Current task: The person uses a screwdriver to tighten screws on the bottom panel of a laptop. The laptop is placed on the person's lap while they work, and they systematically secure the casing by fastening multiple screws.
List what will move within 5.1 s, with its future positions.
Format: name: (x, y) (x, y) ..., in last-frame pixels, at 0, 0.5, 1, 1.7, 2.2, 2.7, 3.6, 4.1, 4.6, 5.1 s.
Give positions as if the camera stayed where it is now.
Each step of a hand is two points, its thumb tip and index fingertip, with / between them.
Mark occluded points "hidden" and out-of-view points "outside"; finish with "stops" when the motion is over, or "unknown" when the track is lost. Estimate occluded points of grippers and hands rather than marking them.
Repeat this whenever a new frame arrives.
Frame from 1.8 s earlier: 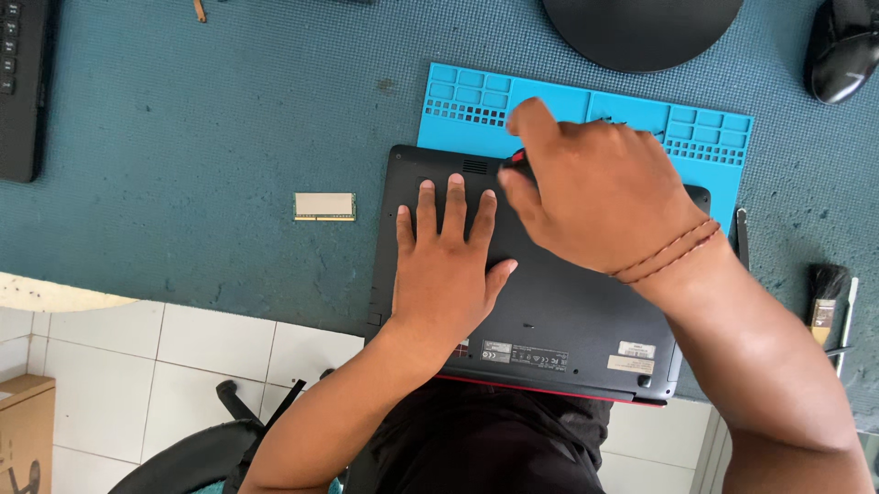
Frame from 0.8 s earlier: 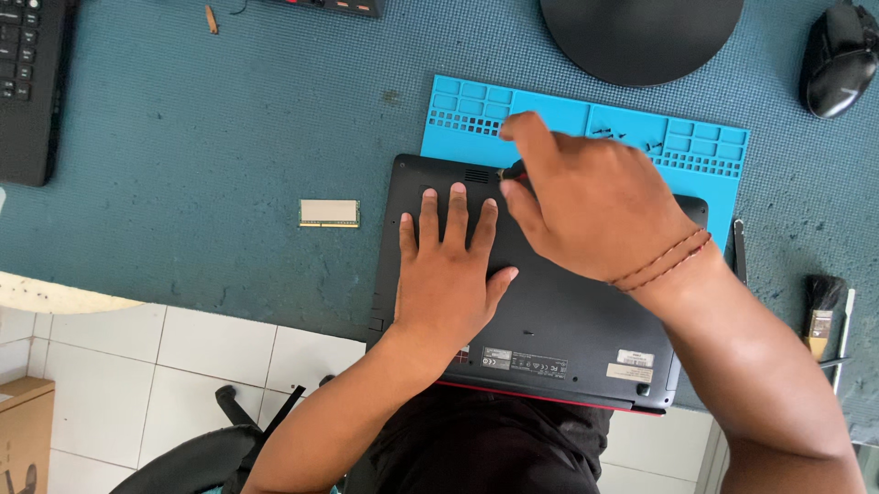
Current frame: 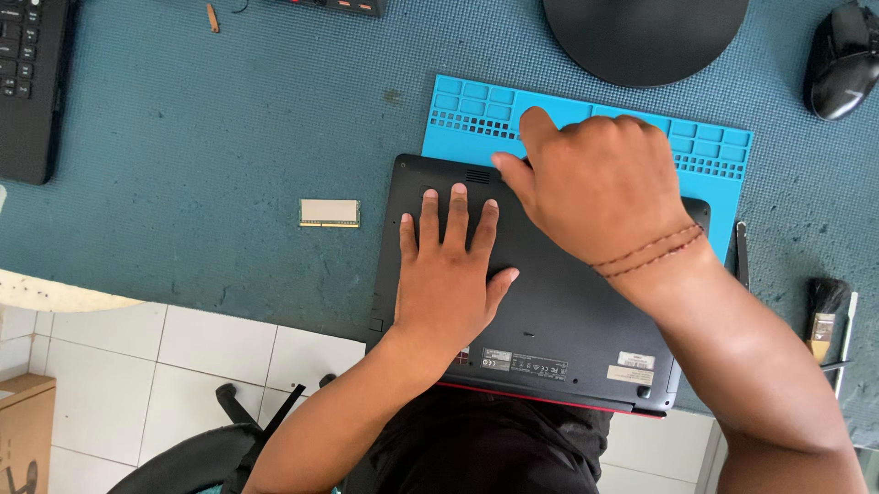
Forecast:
black and red screwdriver: (513, 171) (510, 173) (512, 171) (515, 169) (515, 168) (514, 167) (592, 356) (583, 388) (593, 373) (585, 374)
left hand: (513, 268)/(490, 204) (514, 268)/(491, 204) (513, 268)/(490, 204) (515, 266)/(490, 204) (513, 268)/(490, 205) (515, 268)/(490, 204) (528, 354)/(526, 344) (520, 370)/(517, 372) (498, 365)/(483, 359) (488, 365)/(463, 349)
right hand: (504, 161)/(554, 147) (524, 179)/(524, 151) (504, 163)/(560, 152) (513, 185)/(535, 145) (519, 175)/(542, 154) (509, 172)/(521, 145) (596, 359)/(603, 349) (592, 389)/(597, 384) (621, 385)/(629, 380) (616, 388)/(620, 373)

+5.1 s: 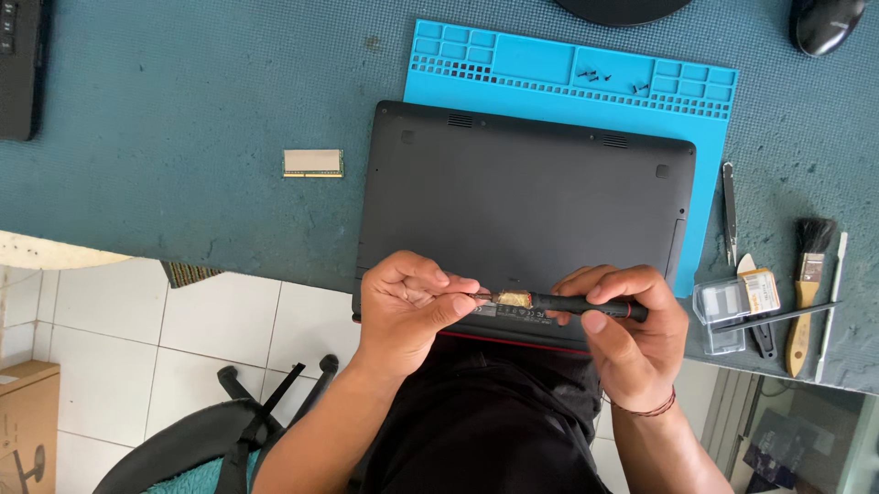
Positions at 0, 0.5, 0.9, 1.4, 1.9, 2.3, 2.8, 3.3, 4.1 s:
black and red screwdriver: (563, 303) (519, 275) (491, 255) (526, 270) (540, 285) (534, 285) (532, 256) (490, 113) (365, 70)
left hand: (468, 302)/(443, 286) (438, 274)/(411, 260) (408, 251)/(384, 250) (420, 269)/(419, 236) (437, 266)/(449, 267) (438, 264)/(449, 259) (430, 245)/(432, 221) (425, 206)/(388, 153) (430, 198)/(393, 154)
right hand: (593, 314)/(597, 301) (559, 265)/(539, 270) (523, 254)/(513, 255) (555, 270)/(552, 266) (571, 290)/(574, 283) (562, 279)/(557, 292) (541, 269)/(560, 253) (494, 127)/(507, 41) (391, 73)/(330, 15)

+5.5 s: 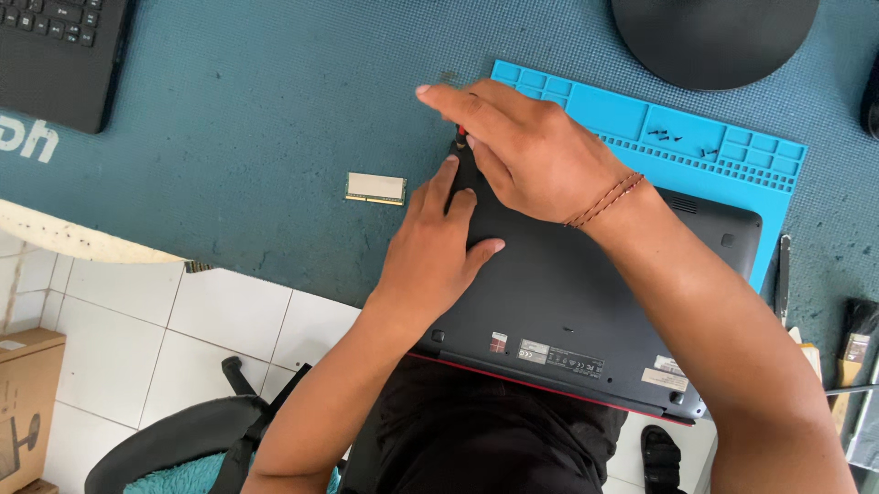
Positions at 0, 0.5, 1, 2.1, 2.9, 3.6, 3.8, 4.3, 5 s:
right hand: (483, 129)/(429, 97) (460, 127)/(440, 90) (475, 132)/(454, 96) (446, 137)/(480, 104) (466, 129)/(461, 119) (445, 118)/(490, 93) (457, 133)/(473, 103) (473, 143)/(462, 104) (467, 133)/(468, 106)

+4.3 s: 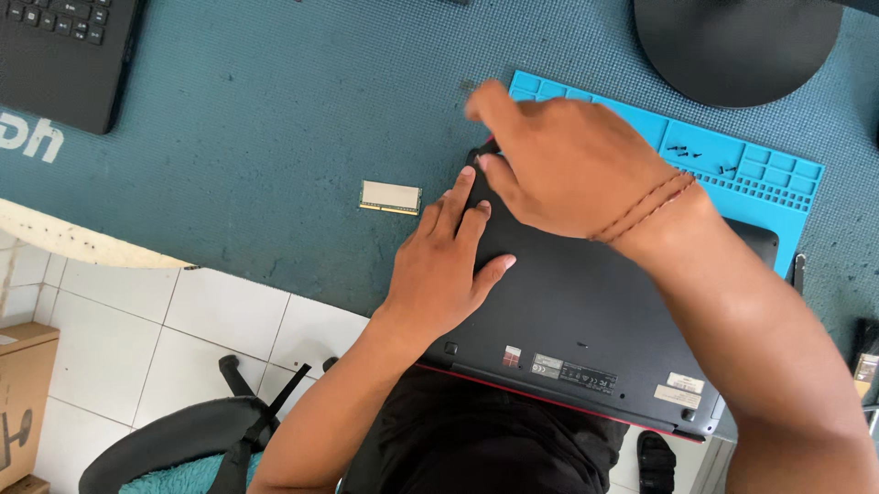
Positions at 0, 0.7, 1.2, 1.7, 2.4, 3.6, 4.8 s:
black and red screwdriver: (485, 151) hidden hidden (571, 234) (769, 222) (724, 173) (701, 386)
left hand: (510, 256)/(483, 209) (510, 257)/(483, 210) (510, 256)/(483, 211) (512, 258)/(489, 210) (579, 328)/(562, 266) (625, 337)/(616, 279) (646, 378)/(652, 360)
right hand: (497, 158)/(487, 118) (490, 147)/(493, 121) (478, 149)/(498, 127) (582, 256)/(582, 241) (777, 217)/(808, 227) (748, 178)/(738, 176) (704, 388)/(696, 370)

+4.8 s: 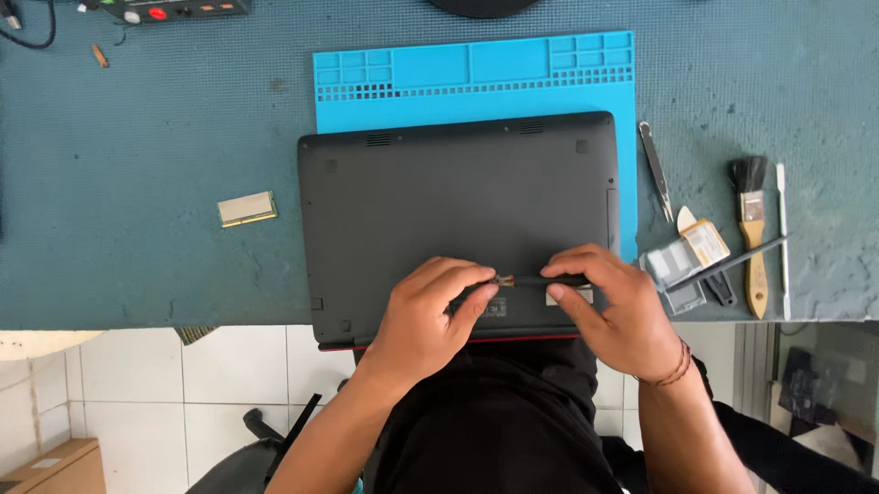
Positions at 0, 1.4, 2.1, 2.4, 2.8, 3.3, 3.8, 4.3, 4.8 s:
black and red screwdriver: (549, 280) (570, 299) (562, 308) (559, 302) (669, 248) (680, 162) (677, 162) (656, 162) (668, 174)
left hand: (496, 290)/(498, 272) (469, 304)/(462, 296) (477, 298)/(458, 293) (470, 298)/(446, 293) (515, 310)/(501, 267) (617, 279)/(602, 210) (620, 272)/(604, 201) stops
right hand: (560, 281)/(544, 266) (585, 308)/(588, 295) (581, 317)/(583, 310) (578, 309)/(580, 294) (669, 248)/(728, 226) (681, 161)/(724, 119) (673, 165)/(705, 121) (664, 162)/(661, 133) (644, 138)/(701, 179)

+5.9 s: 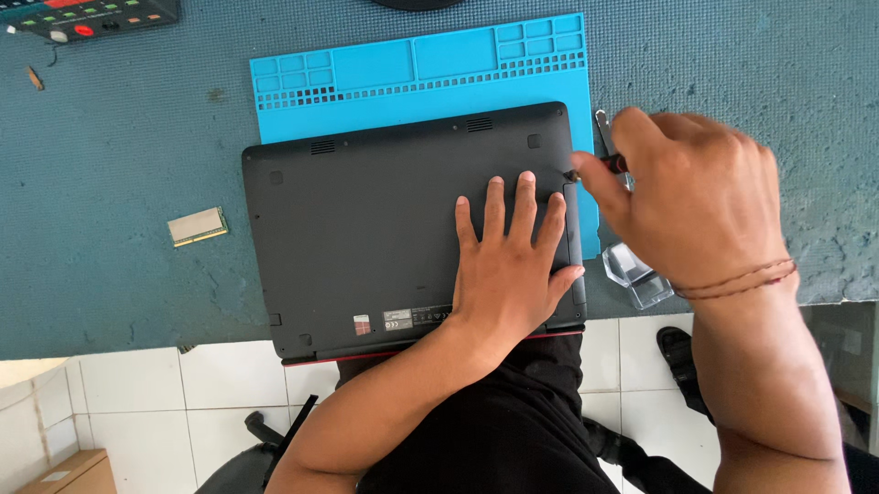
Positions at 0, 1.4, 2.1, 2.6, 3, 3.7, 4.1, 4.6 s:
black and red screwdriver: (610, 165) (612, 164) (614, 164) (604, 158) (596, 167) (619, 174) (545, 269) (498, 325)
left hand: (577, 270)/(557, 197) (577, 268)/(556, 197) (579, 269)/(558, 195) (578, 268)/(558, 196) (578, 268)/(557, 196) (570, 270)/(542, 196) (463, 297)/(454, 278) (434, 343)/(443, 340)
right hand: (580, 156)/(642, 168) (577, 149)/(651, 177) (587, 147)/(647, 171) (600, 162)/(627, 118) (585, 169)/(614, 163) (607, 160)/(643, 172) (560, 257)/(560, 260) (509, 301)/(509, 309)

